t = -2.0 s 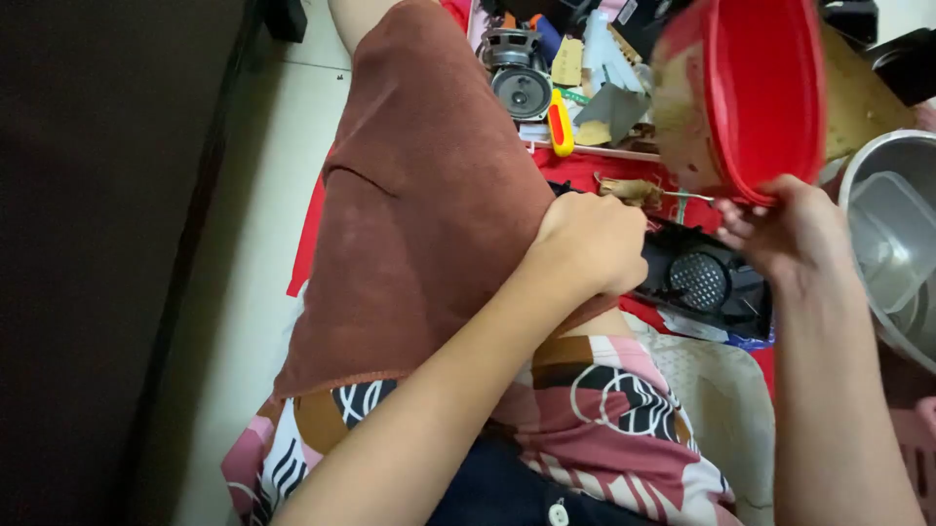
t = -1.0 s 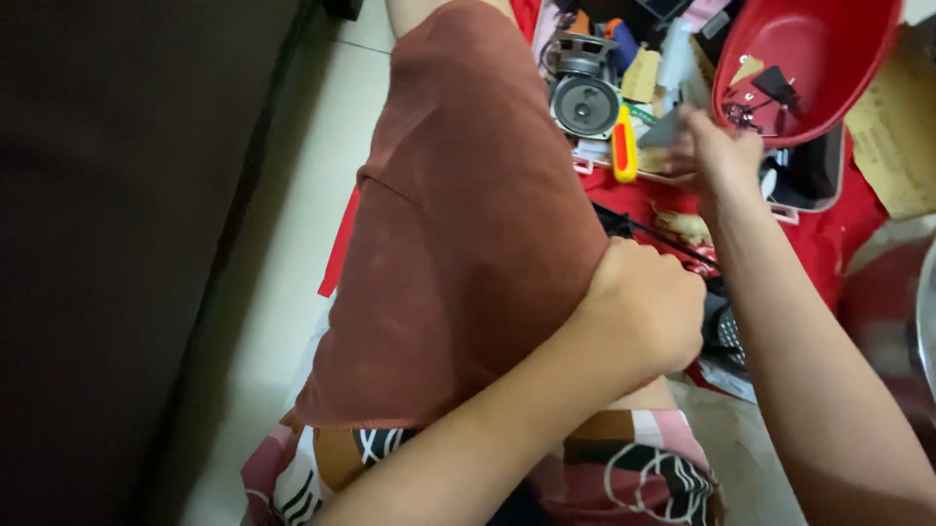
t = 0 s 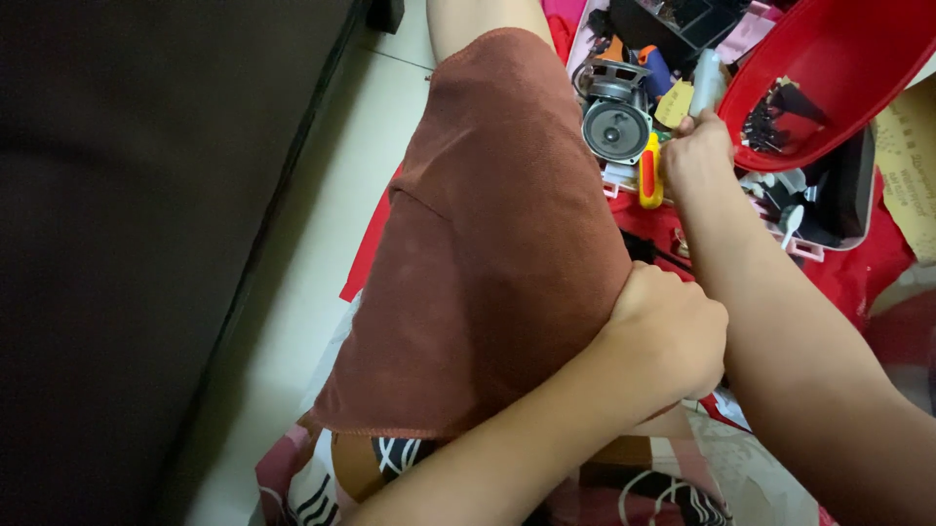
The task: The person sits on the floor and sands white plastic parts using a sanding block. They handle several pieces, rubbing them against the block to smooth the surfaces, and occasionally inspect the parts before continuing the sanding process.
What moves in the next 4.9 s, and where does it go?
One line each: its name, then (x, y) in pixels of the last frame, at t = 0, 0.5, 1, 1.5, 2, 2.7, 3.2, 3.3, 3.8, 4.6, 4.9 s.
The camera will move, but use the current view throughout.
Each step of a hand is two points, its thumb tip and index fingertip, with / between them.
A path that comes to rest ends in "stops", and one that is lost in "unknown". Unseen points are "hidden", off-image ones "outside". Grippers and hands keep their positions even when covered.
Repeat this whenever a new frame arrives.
red plastic tub: (826, 80) (826, 80) (826, 80) (919, 76) outside outside stops
white plastic strip: (706, 83) (696, 105) (678, 146) (673, 147) (679, 156) (673, 158) (698, 169) (699, 163) (668, 151) (679, 170) (706, 190)
white plastic strip: hidden hidden hidden hidden hidden hidden hidden (730, 143) (692, 138) (704, 158) (767, 153)
small yellow sandpaper scrap: (706, 189) (706, 189) (706, 189) (706, 189) (706, 189) (706, 189) hidden hidden hidden (833, 290) (796, 258)
left hand: (698, 352)/(690, 346) (716, 325)/(711, 315) (703, 195)/(695, 209) (699, 190)/(694, 182) (718, 204)/(695, 184) (709, 214)/(686, 189) (793, 234)/(725, 214) (741, 209)/(740, 212) (727, 184)/(661, 168) (738, 197)/(721, 168) (774, 176)/(771, 173)
right hand: (716, 114)/(708, 122) (731, 128)/(727, 124) (769, 218)/(744, 254) (848, 150)/(831, 159) outside (835, 164)/(854, 170) (716, 252)/(715, 255) (720, 255)/(707, 259) (712, 182)/(715, 164) (833, 289)/(841, 295) (790, 247)/(792, 245)

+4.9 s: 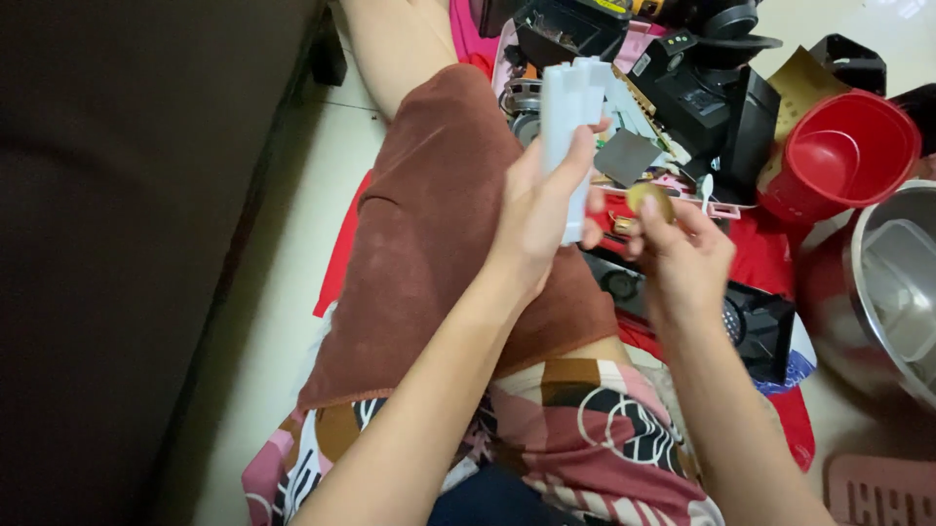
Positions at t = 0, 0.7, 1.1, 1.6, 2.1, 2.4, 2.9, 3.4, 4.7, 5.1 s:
white plastic strip: (562, 149) (420, 158) (439, 154) (427, 161) (423, 156) (424, 160) (430, 164) (425, 165) (400, 197) (394, 203)
white plastic strip: (589, 117) (454, 138) (474, 134) (460, 135) (457, 130) (459, 134) (465, 138) (454, 133) (427, 174) (421, 180)
yellow sandpaper piece: (578, 114) (578, 114) (578, 114) (578, 114) (578, 114) (578, 114) (578, 114) (578, 114) (451, 194) (460, 198)
small yellow sandpaper scrap: (649, 200) (642, 155) (637, 128) stops
black plastic speaker panel: (731, 324) (731, 324) (658, 288) (706, 162) (662, 264) (667, 309) (698, 405) stops
left hand: (590, 126)/(603, 134) (444, 153)/(466, 164) (470, 156)/(481, 176) (457, 169)/(466, 168) (453, 161)/(466, 160) (455, 159)/(465, 188) (458, 165)/(468, 193) (449, 162)/(455, 185) (414, 194)/(419, 194) (414, 200)/(422, 203)
right hand: (649, 197)/(653, 199) (598, 278)/(630, 238) (611, 326)/(647, 232) (678, 205)/(734, 136) (632, 300)/(658, 220) (614, 349)/(628, 251) (587, 169)/(603, 165) (570, 108)/(591, 113) (442, 187)/(447, 183) (454, 190)/(459, 189)

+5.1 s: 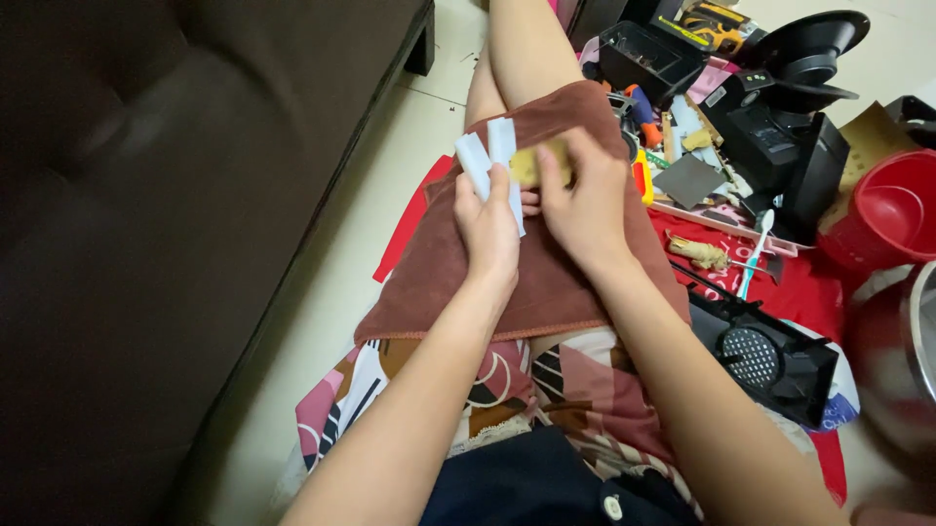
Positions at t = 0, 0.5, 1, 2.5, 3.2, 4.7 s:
white plastic strip: (477, 168) (496, 167) (503, 164) (474, 170) (477, 166) (532, 188)
white plastic strip: (503, 150) (524, 158) (531, 157) (495, 150) (502, 146) (557, 136)
yellow sandpaper piece: (540, 164) (549, 152) (560, 150) (533, 196) (535, 196) (568, 155)
left hand: (496, 166)/(499, 172) (517, 166)/(518, 176) (522, 167)/(523, 177) (497, 162)/(494, 162) (492, 160)/(492, 165) (555, 193)/(545, 171)
right hand: (540, 152)/(543, 153) (548, 142)/(544, 140) (565, 139)/(560, 136) (521, 188)/(523, 195) (523, 187)/(530, 183) (568, 141)/(581, 138)

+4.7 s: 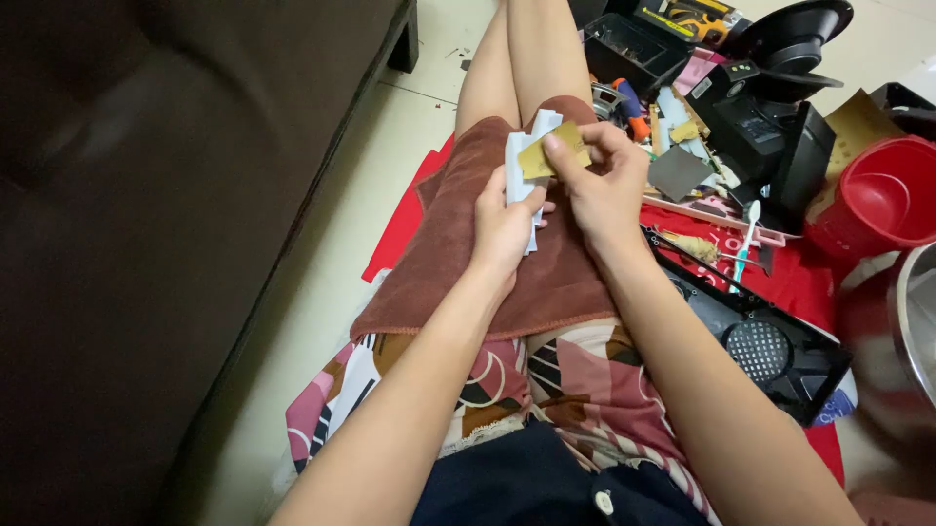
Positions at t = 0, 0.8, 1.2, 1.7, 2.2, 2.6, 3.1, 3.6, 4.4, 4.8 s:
white plastic strip: (518, 184) (526, 187) (506, 204) (516, 197) (507, 200) (508, 198) (490, 192) (506, 233) (506, 233) (486, 194)
white plastic strip: (543, 131) (565, 136) (530, 123) (554, 113) (509, 114) (512, 114) (489, 114) (532, 183) stops
yellow sandpaper piece: (553, 150) (553, 148) (508, 160) (536, 147) (524, 155) (527, 157) (576, 166) (628, 156) (622, 159) (620, 160)
left hand: (541, 189)/(531, 167) (545, 184)/(540, 165) (478, 159)/(498, 152) (504, 151)/(514, 140) (484, 153)/(483, 142) (486, 153)/(487, 142) (460, 150)/(452, 150) (484, 217)/(437, 194) (446, 249)/(401, 264) (555, 254)/(506, 184)
right hand: (553, 136)/(566, 134) (559, 139)/(574, 127) (529, 154)/(513, 136) (561, 133)/(551, 139) (536, 146)/(538, 148) (537, 149)/(537, 148) (596, 165)/(595, 155) (645, 153)/(641, 155) (637, 156)/(635, 158) (636, 154)/(635, 156)

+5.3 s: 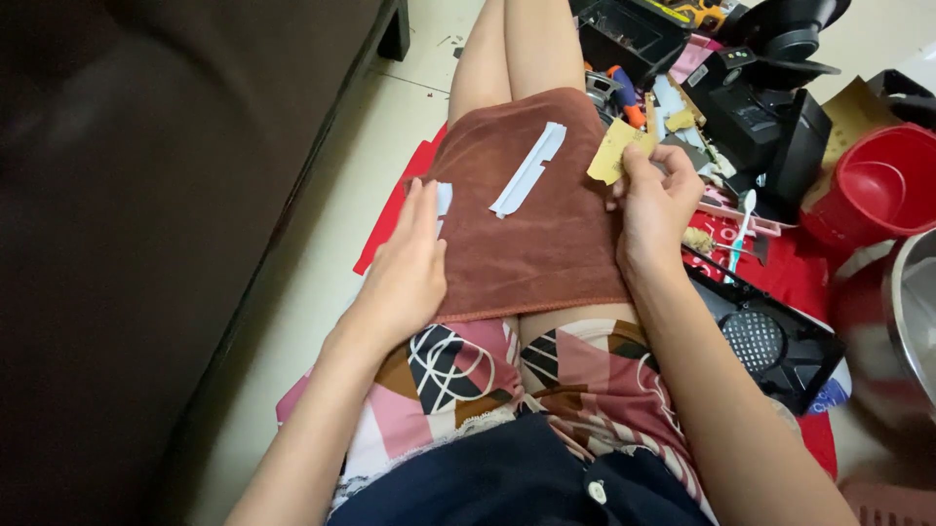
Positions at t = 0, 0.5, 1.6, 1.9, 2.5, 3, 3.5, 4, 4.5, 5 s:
white plastic strip: (442, 202) (470, 189) (519, 184) (522, 185) (519, 187) (511, 175) (514, 188) (519, 190) (510, 170) (517, 190)
yellow sandpaper piece: (620, 150) (620, 144) (566, 147) (565, 151) (556, 165) (553, 168) (553, 168) (553, 165) (549, 170) (545, 173)
left hand: (433, 248)/(431, 181) (464, 216)/(447, 199) (533, 204)/(531, 167) (537, 206)/(533, 170) (534, 207)/(531, 169) (527, 198)/(515, 161) (535, 206)/(530, 166) (539, 214)/(535, 171) (527, 204)/(516, 163) (539, 213)/(535, 168)
right hand: (635, 148)/(634, 149) (636, 142)/(637, 144) (575, 146)/(575, 146) (580, 139)/(576, 152) (568, 150)/(569, 159) (557, 155)/(560, 168) (554, 157)/(558, 169) (559, 154)/(562, 166) (551, 159)/(558, 169) (543, 160)/(552, 171)

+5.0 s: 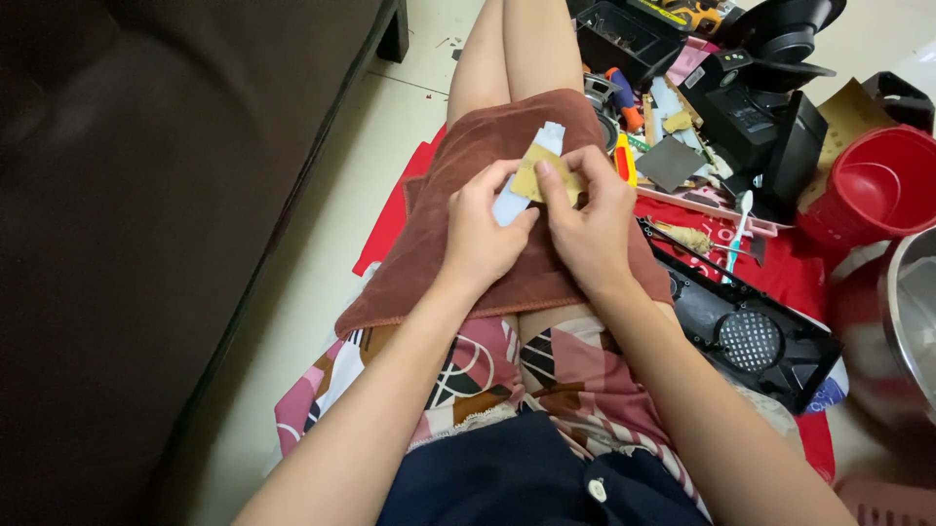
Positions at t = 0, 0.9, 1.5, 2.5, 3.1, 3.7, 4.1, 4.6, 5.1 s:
white plastic strip: (516, 193) (498, 167) (504, 185) (504, 162) (512, 158) (506, 194) (525, 187) (521, 190) (502, 207)
yellow sandpaper piece: (544, 175) (554, 165) (537, 174) (505, 225) (512, 213) (533, 186) (583, 155) (577, 158) (543, 179)
left hand: (538, 215)/(533, 171) (484, 156)/(502, 143) (485, 149)/(519, 154) (481, 142)/(509, 137) (485, 152)/(508, 150) (501, 174)/(519, 182) (515, 183)/(526, 198) (514, 180)/(525, 197) (502, 176)/(516, 189)
right hand: (542, 163)/(551, 173) (564, 156)/(563, 166) (532, 171)/(542, 172) (494, 224)/(505, 214) (500, 217)/(510, 208) (521, 183)/(533, 179) (584, 144)/(580, 165) (579, 146)/(576, 165) (536, 170)/(545, 181)

